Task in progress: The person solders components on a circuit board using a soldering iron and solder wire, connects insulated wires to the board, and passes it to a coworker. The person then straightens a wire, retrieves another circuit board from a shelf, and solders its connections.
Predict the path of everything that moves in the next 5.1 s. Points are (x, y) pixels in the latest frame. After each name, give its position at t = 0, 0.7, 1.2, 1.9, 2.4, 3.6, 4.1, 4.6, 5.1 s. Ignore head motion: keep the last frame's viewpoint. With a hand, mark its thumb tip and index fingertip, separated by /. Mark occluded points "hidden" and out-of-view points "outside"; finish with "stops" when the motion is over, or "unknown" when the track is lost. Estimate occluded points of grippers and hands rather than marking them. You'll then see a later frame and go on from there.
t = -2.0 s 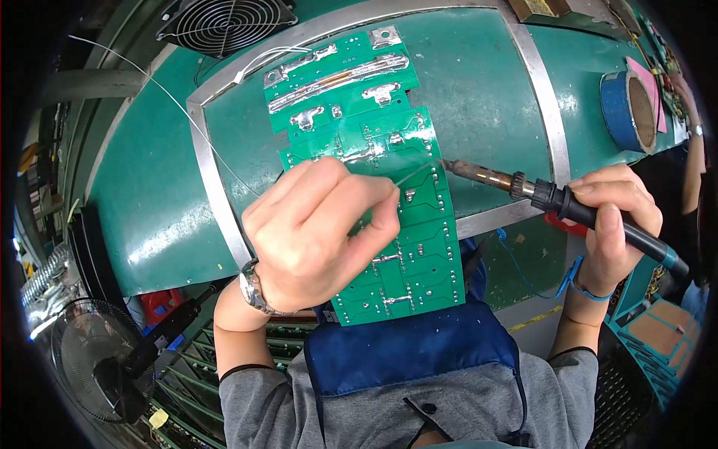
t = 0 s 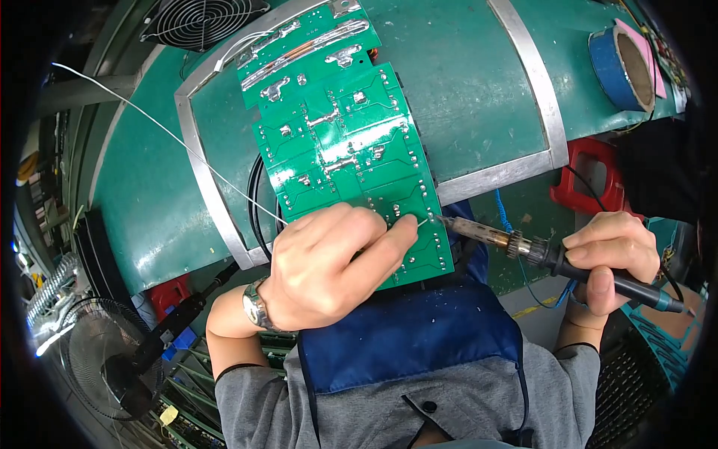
black-handled soldering iron: (554, 260) (556, 285) (542, 301) (522, 173) (503, 164) (508, 233) (513, 254) (526, 270) (524, 262)
silver solder wire: (215, 172) (222, 212) (232, 224) (174, 143) (185, 125) (206, 142) (212, 155) (203, 185) (218, 175)
left hand: (389, 245)/(408, 228) (393, 278)/(420, 261) (398, 276)/(430, 255) (335, 117)/(342, 97) (352, 112)/(354, 91) (367, 166)/(383, 146) (369, 190)/(389, 174) (365, 222)/(383, 208) (379, 214)/(385, 202)
right hand: (586, 284)/(573, 252) (586, 313)/(575, 279) (564, 332)/(563, 300) (546, 192)/(549, 167) (528, 181)/(531, 160) (524, 266)/(531, 236) (524, 293)/(533, 260) (536, 305)/(542, 274) (537, 292)/(543, 263)

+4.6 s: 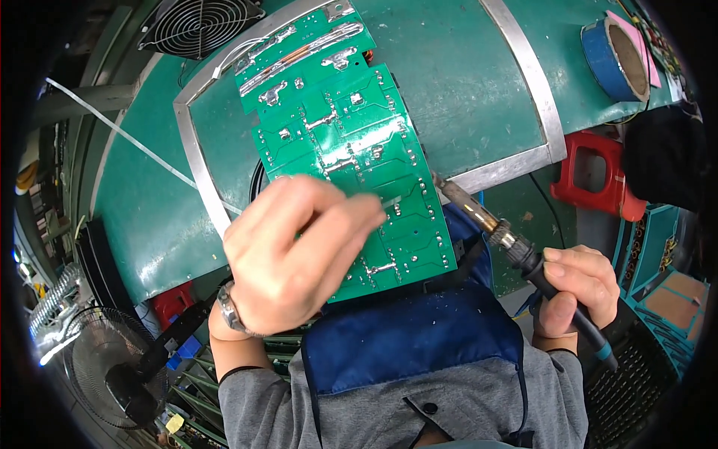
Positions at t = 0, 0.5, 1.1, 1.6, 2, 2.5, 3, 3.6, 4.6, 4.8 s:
black-handled soldering iron: (531, 265) (527, 258) (525, 272) (523, 280) (523, 292) (532, 309) (518, 318) (524, 331) (659, 144) (655, 130)
silver solder wire: (202, 191) (216, 180) (222, 185) (221, 199) (229, 204) (237, 217) (240, 215) (244, 229) (245, 128) (257, 123)
left hand: (365, 224)/(383, 208) (379, 215)/(385, 203) (381, 221)/(389, 206) (376, 226)/(392, 207) (388, 242)/(406, 230) (391, 265)/(411, 255) (396, 262)/(419, 248) (402, 285)/(424, 274) (461, 222)/(480, 210) (454, 213)/(479, 199)
right hand: (542, 300)/(546, 269) (543, 287)/(547, 258) (541, 304)/(547, 273) (537, 311)/(543, 280) (539, 324)/(542, 295) (549, 343)/(549, 315) (531, 349)/(534, 323) (540, 363)/(540, 334) (661, 149)/(664, 137) (661, 130)/(661, 118)

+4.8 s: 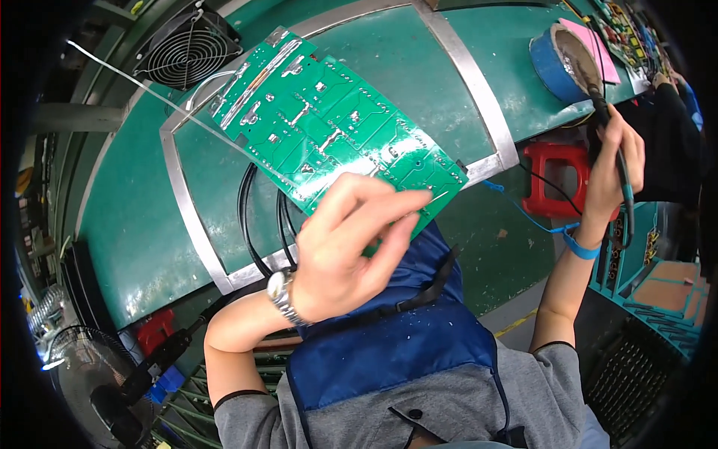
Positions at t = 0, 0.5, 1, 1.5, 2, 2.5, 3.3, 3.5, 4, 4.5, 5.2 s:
black-handled soldering iron: (606, 119) (612, 130) (351, 178) (280, 180) (311, 207) (330, 228) (350, 253) (348, 262) (368, 281) (394, 300) (421, 320)
silver solder wire: (233, 146) (193, 175) (162, 203) (184, 206) (190, 212) (198, 217) (206, 220) (209, 222) (214, 223) (223, 225) (236, 220)
left hand: (404, 218)/(422, 201) (327, 258)/(330, 238) (245, 190)/(235, 179) (251, 177)/(242, 169) (266, 192)/(256, 179) (277, 210)/(266, 197) (296, 221)/(285, 208) (299, 224)/(289, 208) (312, 236)/(308, 223) (324, 250)/(322, 237) (339, 267)/(343, 253)
right hand: (612, 116)/(611, 106) (627, 143)/(621, 125) (371, 189)/(370, 161) (272, 187)/(307, 154) (323, 224)/(321, 191) (348, 257)/(349, 217) (370, 285)/(368, 248) (367, 292)/(364, 256) (386, 317)/(385, 279) (408, 340)/(409, 301) (433, 361)/(435, 324)

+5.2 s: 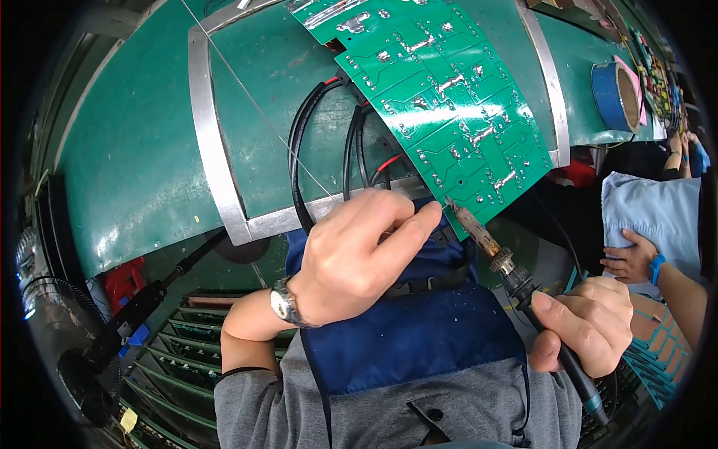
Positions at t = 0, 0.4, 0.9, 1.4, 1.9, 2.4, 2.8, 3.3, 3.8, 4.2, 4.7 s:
black-handled soldering iron: (527, 294) (536, 314) (574, 288) (490, 129) (498, 137) (487, 156) (518, 187) (525, 195) (518, 218) (545, 237) (526, 251)
silver solder wire: (286, 147) (285, 162) (236, 135) (210, 100) (222, 94) (234, 95) (245, 103) (252, 106) (265, 108) (276, 147) (271, 132)
left hand: (407, 228)/(429, 212) (412, 247)/(436, 232) (363, 180)/(373, 159) (317, 113)/(316, 90) (331, 119)/(326, 96) (353, 123)/(353, 99) (355, 150)/(356, 128) (366, 161)/(370, 136) (381, 172)/(391, 146) (405, 246)/(418, 228) (397, 194)/(403, 177)
right hand: (536, 336)/(543, 298) (544, 347)/(550, 316) (588, 339)/(592, 285) (527, 148)/(516, 119) (531, 160)/(521, 126) (525, 185)/(516, 145) (558, 211)/(544, 178) (560, 228)/(548, 193) (543, 253)/(539, 217) (575, 272)/(567, 234) (543, 286)/(540, 250)

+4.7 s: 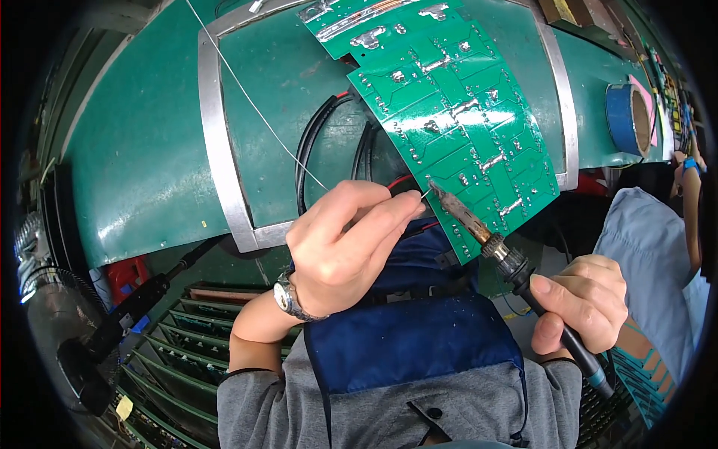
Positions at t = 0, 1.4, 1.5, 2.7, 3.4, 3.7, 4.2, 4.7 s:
black-handled soldering iron: (524, 278) (532, 309) (532, 310) (528, 333) (617, 245) (649, 171) (645, 167) (646, 158)
silver solder wire: (283, 146) (306, 190) (305, 189) (324, 208) (306, 136) (277, 82) (277, 41) (258, 39)
left hand: (404, 212)/(410, 198) (419, 252)/(429, 242) (419, 251)/(429, 240) (423, 266)/(443, 261) (402, 252)/(416, 240) (395, 235)/(403, 221) (401, 202)/(410, 176) (388, 172)/(392, 150)
right hand: (537, 312)/(537, 279) (549, 341)/(550, 312) (547, 342)/(549, 314) (529, 371)/(539, 338) (634, 272)/(631, 250) (651, 182)/(654, 171) (650, 173)/(650, 164) (655, 178)/(654, 164)

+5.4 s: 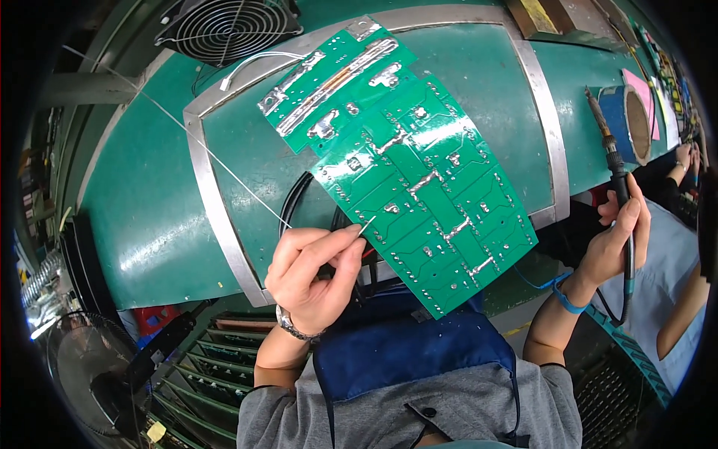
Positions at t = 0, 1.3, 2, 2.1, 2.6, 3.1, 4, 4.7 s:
black-handled soldering iron: (619, 180) (605, 207) (582, 220) (571, 219) (562, 218) (562, 213) (560, 205) (570, 208)
silver solder wire: (218, 161) (190, 143) (174, 132) (243, 162) stops
left hand: (356, 240)/(354, 227) (333, 227)/(328, 213) (298, 243)/(284, 223) (333, 250)/(308, 216) (479, 287)/(477, 238) (373, 202)/(372, 212) (279, 46)/(305, 45) (284, 59)/(292, 83)
right hand: (636, 201)/(630, 175) (616, 228)/(618, 206) (593, 260)/(590, 210) (582, 267)/(576, 209) (560, 255)/(557, 217) (557, 256)/(555, 214) (530, 243)/(558, 216) (530, 243)/(576, 213)

